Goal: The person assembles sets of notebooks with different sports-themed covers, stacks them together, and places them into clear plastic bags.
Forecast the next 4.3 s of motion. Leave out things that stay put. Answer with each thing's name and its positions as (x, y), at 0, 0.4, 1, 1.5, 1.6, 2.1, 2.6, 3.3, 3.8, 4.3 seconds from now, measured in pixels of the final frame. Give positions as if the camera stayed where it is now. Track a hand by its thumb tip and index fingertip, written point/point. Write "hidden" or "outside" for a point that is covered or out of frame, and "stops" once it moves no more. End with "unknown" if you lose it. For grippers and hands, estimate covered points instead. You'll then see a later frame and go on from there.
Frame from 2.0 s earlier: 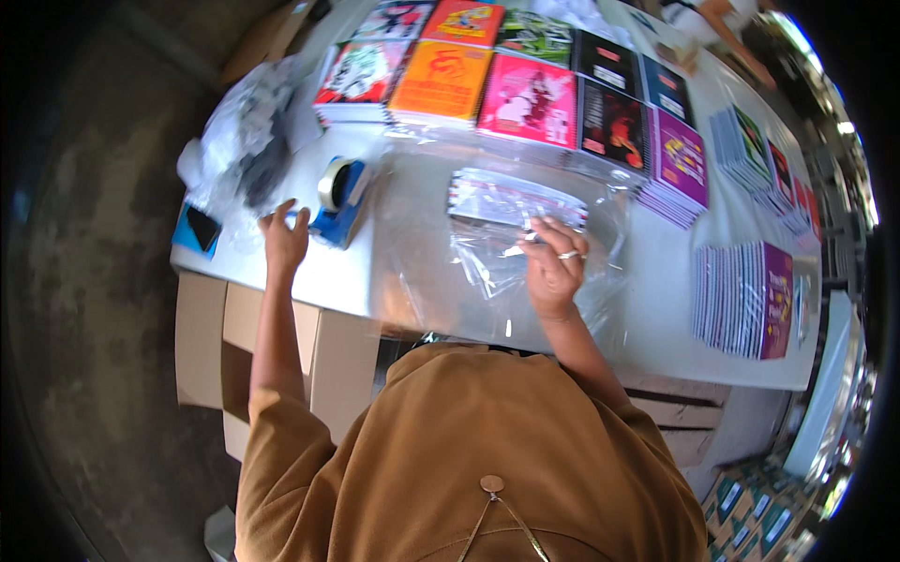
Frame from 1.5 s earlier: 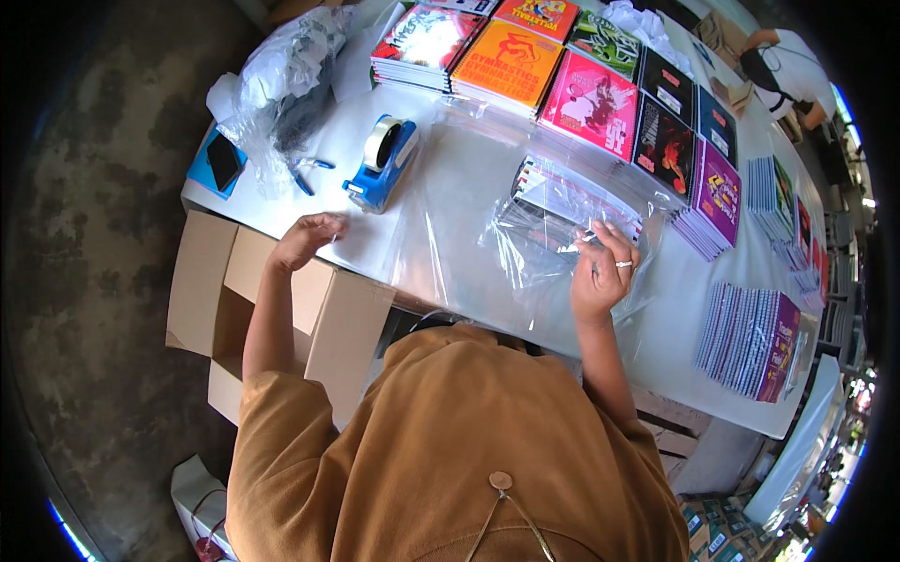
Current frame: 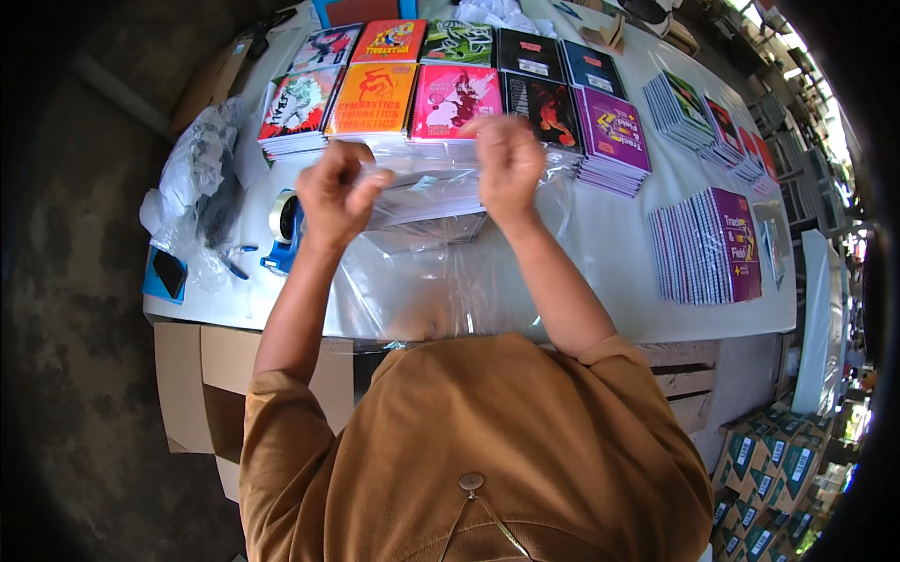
plastic-wrapped notebook bundle: (426, 205) (429, 197) (427, 188) (424, 195) (427, 194) (423, 184) (422, 194) (420, 195) (414, 259) (763, 237)
left hand: (379, 169)/(356, 164) (337, 214)/(337, 172) (449, 226)/(429, 184) (384, 103)/(390, 89) (397, 100)/(391, 78) (420, 209)/(435, 192) (275, 239)/(278, 251) (429, 218)/(449, 247) (379, 277)/(393, 269) (768, 223)/(740, 205)
right hand: (494, 132)/(482, 141) (395, 280)/(391, 237) (434, 227)/(450, 183) (421, 231)/(414, 193) (424, 230)/(415, 193) (440, 213)/(445, 201) (441, 218)/(443, 221) (440, 219)/(444, 219) (436, 277)/(421, 257) (759, 304)/(774, 286)

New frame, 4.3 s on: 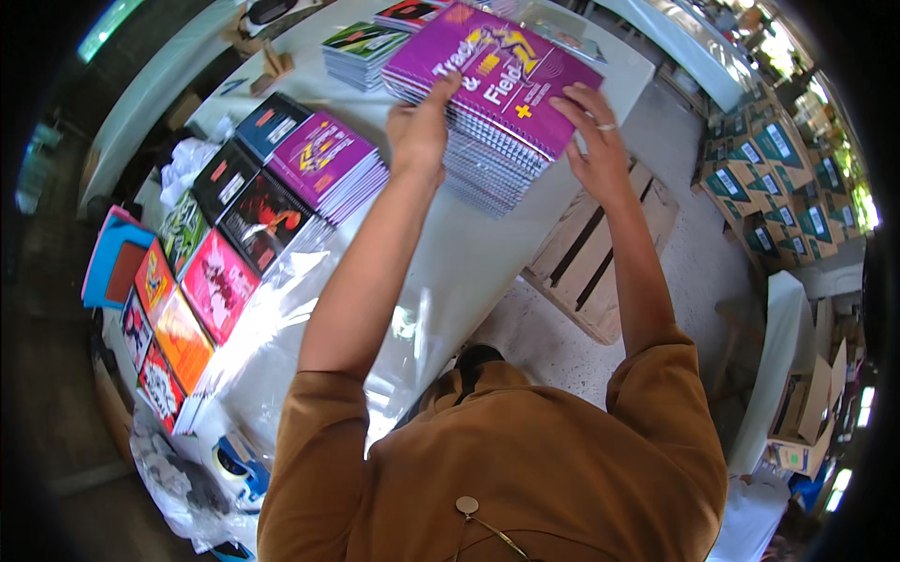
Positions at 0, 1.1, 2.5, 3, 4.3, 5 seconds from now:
plastic-wrapped notebook bundle: (492, 81) (511, 94) stops
left hand: (466, 76)/(443, 87) (351, 432)/(310, 419) (344, 442)/(308, 428) (359, 453)/(332, 435) (391, 347)/(363, 321) (583, 255)/(580, 247)
right hand: (566, 131)/(554, 104) (412, 326)/(408, 293) (434, 328)/(449, 295) (441, 332)/(448, 296) (528, 374)/(546, 361) (635, 357)/(636, 357)

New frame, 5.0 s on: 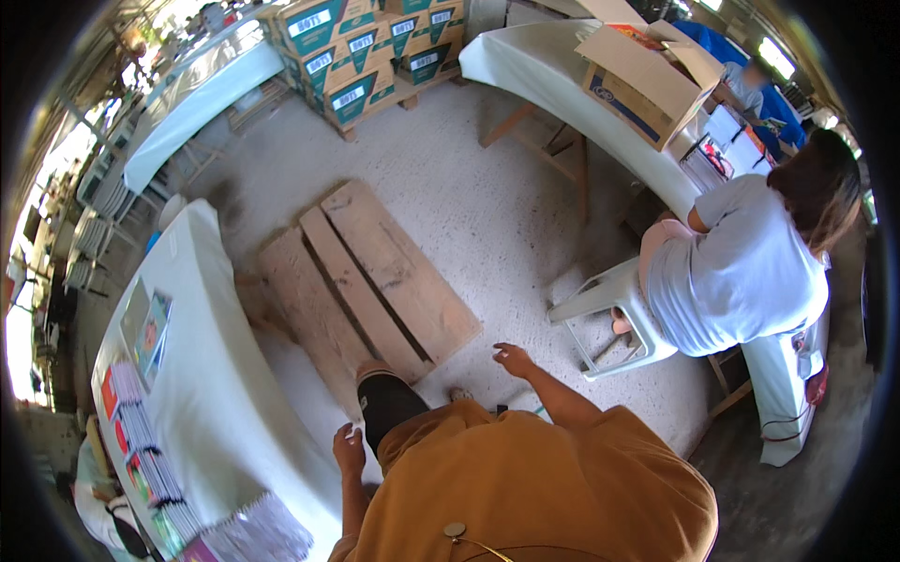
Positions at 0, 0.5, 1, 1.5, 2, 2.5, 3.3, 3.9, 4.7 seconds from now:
left hand: (357, 430)/(349, 424) (333, 357)/(332, 357) (297, 167)/(297, 172) (357, 126)/(354, 130) (397, 42)/(396, 46) unknown
right hand: (491, 358)/(492, 347) (495, 286)/(496, 281) (473, 238)/(474, 241) (449, 118)/(451, 126) outside outside unknown

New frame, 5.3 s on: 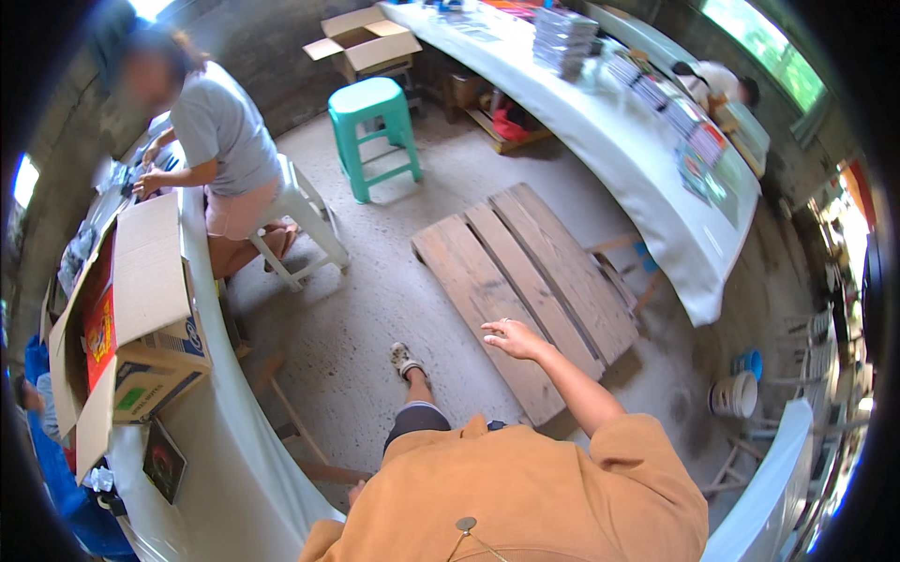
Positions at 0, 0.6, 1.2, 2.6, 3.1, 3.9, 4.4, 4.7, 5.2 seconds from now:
purple Track & Field notebook: hidden hidden (558, 33) (558, 33) (558, 33) (558, 33) (558, 33) (558, 33) (563, 10)
left hand: (366, 466)/(365, 477) (302, 255)/(311, 264) (312, 229)/(314, 246) (461, 38)/(463, 33) (449, 36)/(456, 31) (437, 31)/(440, 26) (450, 10)/(451, 12) (475, 4)/(476, 1) (524, 9)/(526, 11)
right hand: (488, 339)/(485, 326) (469, 314)/(470, 319) (437, 153)/(441, 156) (465, 54)/(475, 46) (466, 52)/(478, 50) (468, 54)/(490, 53) outside outside (562, 20)/(571, 22)

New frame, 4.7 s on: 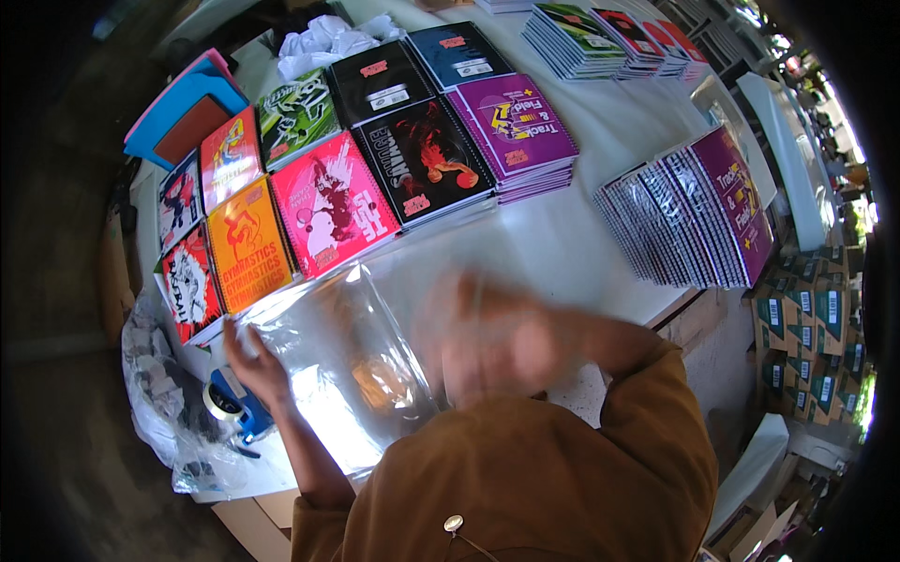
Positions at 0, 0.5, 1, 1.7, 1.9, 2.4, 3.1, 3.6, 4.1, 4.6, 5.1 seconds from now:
purple Track & Field notebook: (515, 124) (538, 74) (392, 359) (400, 331) (400, 331) hidden hidden hidden hidden hidden hidden
black basketball notebook: (425, 159) (409, 157) (223, 273) (390, 364) (390, 364) (390, 364) hidden hidden hidden hidden hidden
pink tennis notebook: (333, 204) (333, 204) (333, 204) (323, 205) (342, 185) (438, 364) (442, 398) stops
orange gymnastics notebook: (249, 246) (249, 246) (246, 246) (242, 245) (234, 258) (375, 354) (359, 384) stops
red baseball notebook: (191, 281) (191, 281) (191, 281) (191, 281) (191, 281) (191, 281) (383, 334) (397, 332) stops
navy, white and pink notebook: (180, 200) (180, 200) (180, 200) (180, 200) (180, 200) (180, 200) (180, 200) (184, 188) (205, 158) (153, 133) (343, 359)
red-orange volleyball notebook: (231, 157) (231, 157) (231, 157) (231, 157) (231, 157) (231, 157) (231, 157) (231, 157) (250, 145) (215, 116) (404, 411)
green soccer notebook: (298, 117) (298, 117) (298, 117) (298, 117) (298, 117) (298, 117) (298, 117) (309, 104) (308, 106) (347, 95) (402, 130)
black notebook with barcode label: (380, 81) (380, 81) (380, 81) (380, 81) (380, 81) (380, 81) (380, 81) (380, 81) (380, 81) (402, 53) (348, 186)
left hand: (257, 328)/(233, 320) (382, 179)/(385, 175) (277, 356)/(265, 324) (285, 281)/(258, 242) (221, 328)/(211, 306) (370, 372)/(341, 342) (319, 363)/(324, 356) (204, 186)/(200, 171) (253, 143)/(229, 152) (181, 170)/(186, 172) (309, 414)/(291, 406)
right hand: (488, 322)/(473, 308) (572, 117)/(588, 99) (443, 344)/(426, 342) (362, 192)/(391, 148) (364, 190)/(379, 165) (447, 345)/(456, 319) (456, 296)/(454, 290) (334, 116)/(354, 96) (330, 100)/(349, 81) (387, 83)/(409, 71) (493, 48)/(452, 28)

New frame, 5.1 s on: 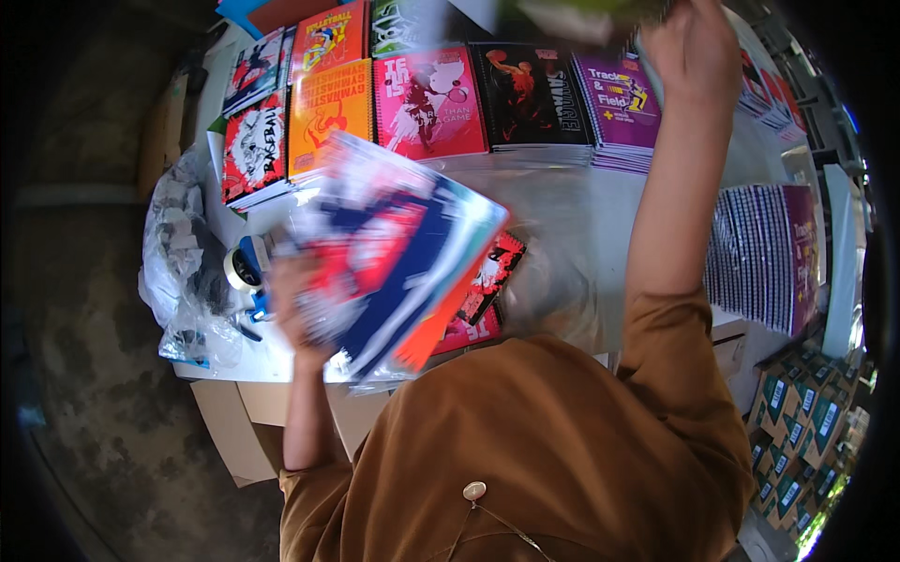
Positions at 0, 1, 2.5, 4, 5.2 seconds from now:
navy, white and pink notebook: (387, 253) hidden (413, 348) hidden hidden
red-orange volleyball notebook: (443, 316) (380, 239) hidden hidden hidden
green soccer notebook: (562, 17) (461, 267) (483, 308) hidden (497, 244)
blue Active Pulse notebook: (577, 5) (577, 5) (415, 267) (454, 325) (444, 249)
left hand: (336, 299)/(321, 284) (451, 285)/(440, 246) (402, 278)/(347, 272) (435, 324)/(410, 283) (414, 263)/(413, 282)
right hand: outside (503, 247)/(510, 229) (459, 265)/(466, 252) (485, 348)/(503, 260) (466, 268)/(480, 266)

